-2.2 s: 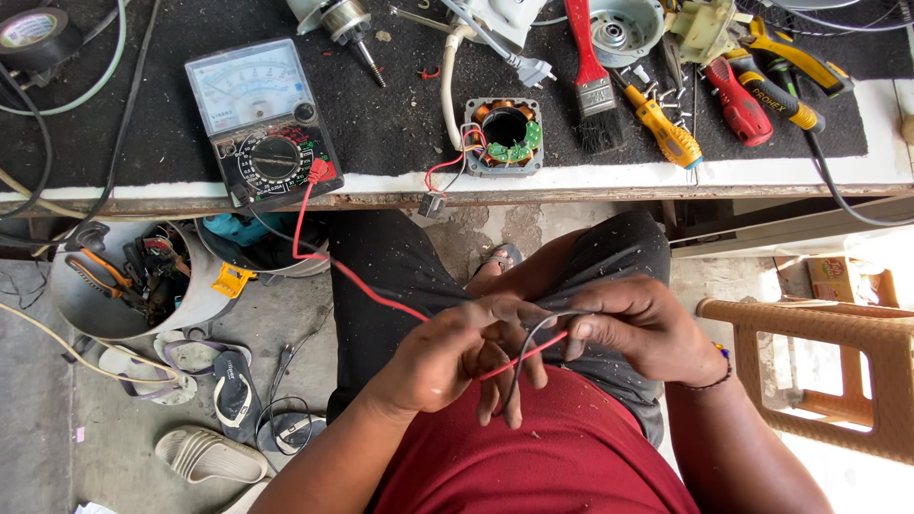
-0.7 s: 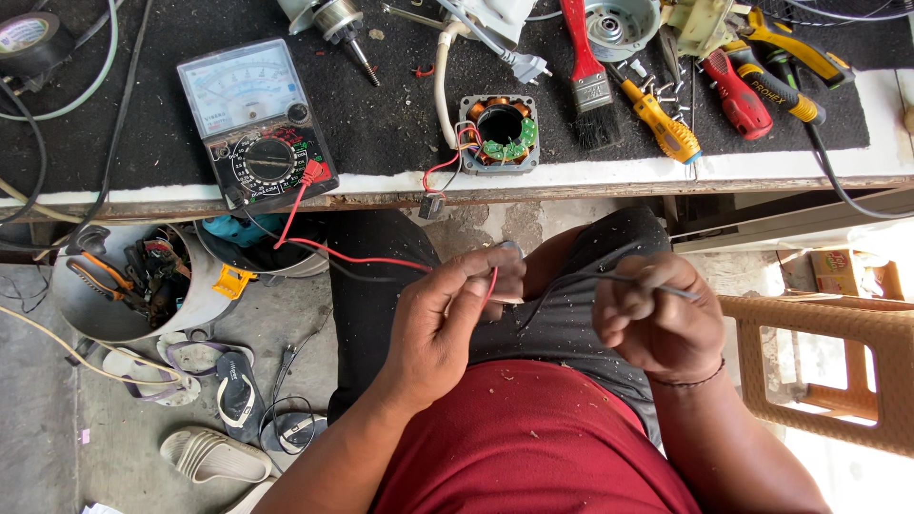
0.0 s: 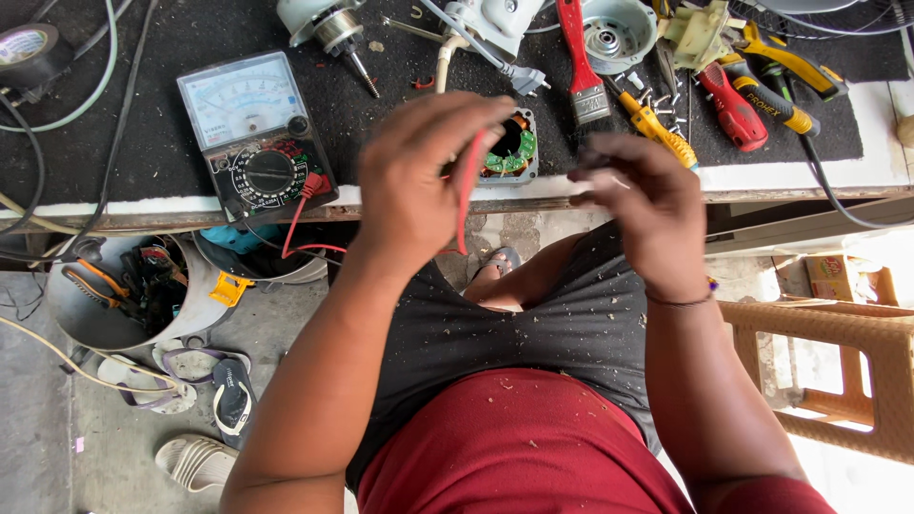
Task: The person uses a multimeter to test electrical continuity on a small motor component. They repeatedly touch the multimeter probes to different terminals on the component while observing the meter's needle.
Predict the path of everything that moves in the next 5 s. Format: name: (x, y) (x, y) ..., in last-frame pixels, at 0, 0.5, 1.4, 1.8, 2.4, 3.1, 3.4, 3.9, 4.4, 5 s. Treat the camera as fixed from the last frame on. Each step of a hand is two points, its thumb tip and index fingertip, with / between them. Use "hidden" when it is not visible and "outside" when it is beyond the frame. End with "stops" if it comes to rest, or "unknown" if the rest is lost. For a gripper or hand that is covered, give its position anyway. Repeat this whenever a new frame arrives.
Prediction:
red multimeter test lead: (463, 214) (461, 202) (456, 190) (445, 187) (448, 175) (450, 166) (456, 159) stops
black multimeter test lead: (551, 248) (539, 225) (549, 217) (548, 211) (543, 200) (539, 190) (542, 190) (545, 184) (640, 168) (628, 176)
motor stator with green circuit board: (506, 147) (501, 144) (498, 127) (495, 121) (491, 110) (497, 101) stops
left hand: (485, 123)/(506, 107) (477, 121)/(492, 105) (500, 105)/(505, 93) (511, 114)/(508, 101) (505, 104)/(507, 92) (514, 103)/(521, 82) (513, 96)/(518, 83) (500, 91)/(504, 87) stops
right hand: (589, 178)/(594, 147) (500, 202)/(523, 102) (496, 181)/(508, 67) (493, 177)/(510, 61) (498, 168)/(517, 61) (520, 115)/(524, 105) (528, 105)/(533, 111) (585, 107)/(570, 76) (592, 84)/(575, 67) (561, 103)/(577, 102)

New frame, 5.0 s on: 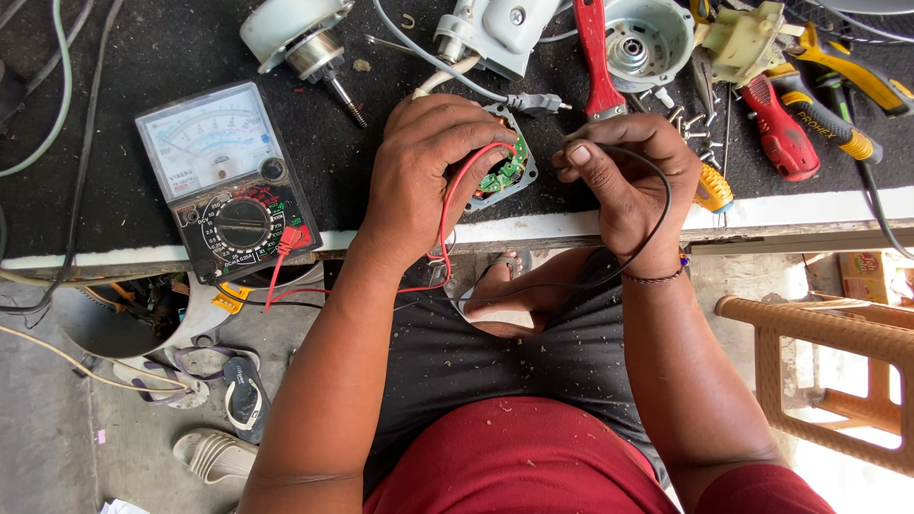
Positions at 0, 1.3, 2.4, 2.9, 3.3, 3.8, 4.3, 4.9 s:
black multimeter test lead: (650, 237) (598, 232) (598, 227) (584, 227) (581, 223) (578, 220) (571, 219) (593, 233)
right hand: (573, 147)/(593, 146) (541, 147)/(538, 141) (540, 145)/(538, 139) (539, 133)/(537, 124) (537, 134)/(532, 127) (534, 130)/(530, 133) (530, 132)/(531, 133) (546, 160)/(544, 143)

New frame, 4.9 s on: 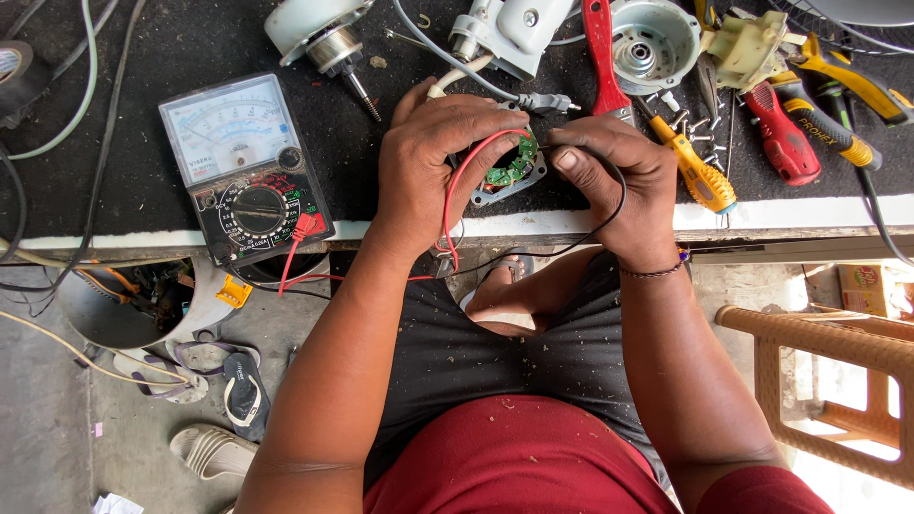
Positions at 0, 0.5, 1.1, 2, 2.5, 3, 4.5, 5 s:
red multimeter test lead: (447, 208) (445, 218) (454, 218) (470, 248) (447, 226) (449, 223) (472, 170) (472, 171)
black multimeter test lead: (600, 227) (593, 228) (554, 227) (585, 222) (593, 219) (604, 203) (562, 200) (560, 201)
left hand: (514, 136)/(525, 124) (516, 146)/(524, 124) (526, 145)/(537, 123) (580, 148)/(568, 133) (500, 91)/(507, 93) (482, 127)/(510, 122) (499, 181)/(513, 80) (497, 180)/(514, 79)
right hand: (556, 155)/(553, 139) (555, 151)/(550, 137) (547, 154)/(552, 140) (565, 142)/(571, 146) (578, 131)/(580, 144) (605, 120)/(603, 82) (527, 196)/(552, 152) (527, 195)/(551, 151)

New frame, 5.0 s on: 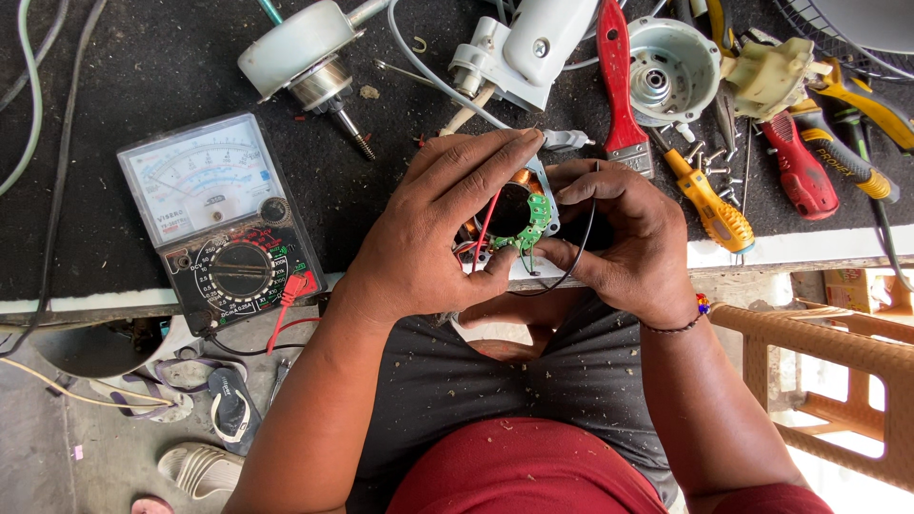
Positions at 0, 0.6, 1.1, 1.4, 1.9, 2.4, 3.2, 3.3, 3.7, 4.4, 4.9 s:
red multimeter test lead: (483, 234) (486, 231) (474, 236) (476, 248) (475, 247) (469, 240) stops
black multimeter test lead: (577, 257) (569, 256) (597, 279) (633, 280) (633, 278) (622, 269) (602, 265) stops
left hand: (509, 238)/(533, 139) (512, 226)/(534, 139) (455, 170)/(510, 160) (468, 173)/(492, 154) (544, 172)/(551, 159) (530, 172)/(532, 159) (524, 165)/(529, 156) (524, 164)/(530, 153) (526, 169)/(531, 156) (524, 164)/(531, 159) (522, 165)/(531, 164)
right hand: (540, 249)/(567, 203) (532, 234)/(549, 192) (607, 195)/(586, 152) (618, 200)/(608, 154) (590, 209)/(630, 206) (582, 203)/(621, 197) (562, 192)/(594, 187) (563, 195)/(597, 186) (557, 192)/(589, 187) (564, 191)/(596, 191) (560, 191)/(598, 190)

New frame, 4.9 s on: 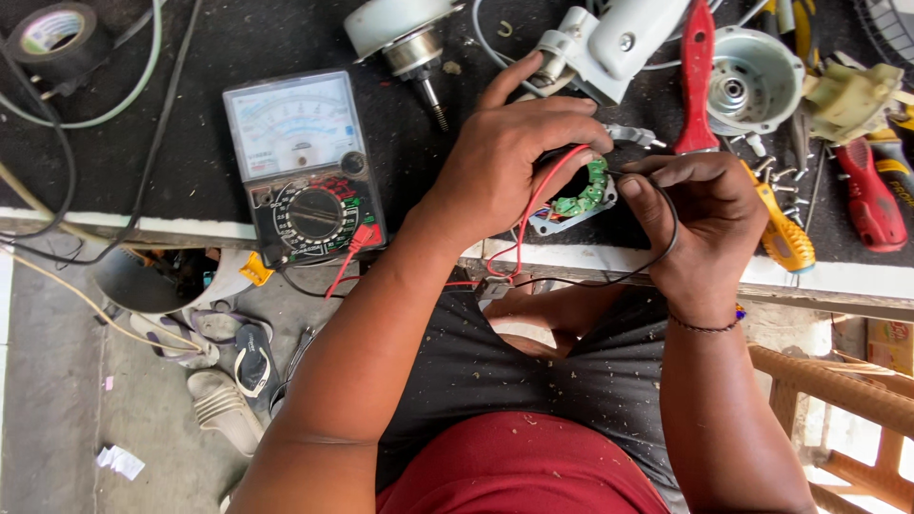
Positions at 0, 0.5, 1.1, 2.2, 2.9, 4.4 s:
right hand: (626, 182)/(665, 184) (625, 180)/(664, 185) (622, 186)/(658, 185) (634, 178)/(674, 183) (651, 178)/(693, 186) (646, 178)/(686, 186)

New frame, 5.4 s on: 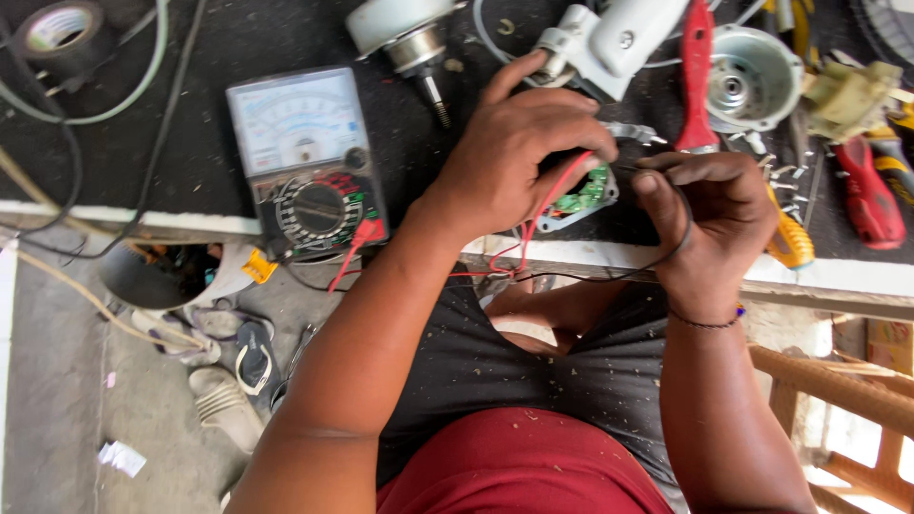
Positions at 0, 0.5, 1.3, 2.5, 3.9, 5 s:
black multimeter test lead: (668, 254) (665, 249) (653, 253) (658, 249) (647, 260) (662, 250)
right hand: (643, 175)/(679, 182) (643, 172)/(681, 173) (627, 173)/(664, 173) (620, 168)/(639, 167) (620, 176)/(644, 172) (625, 172)/(648, 171)

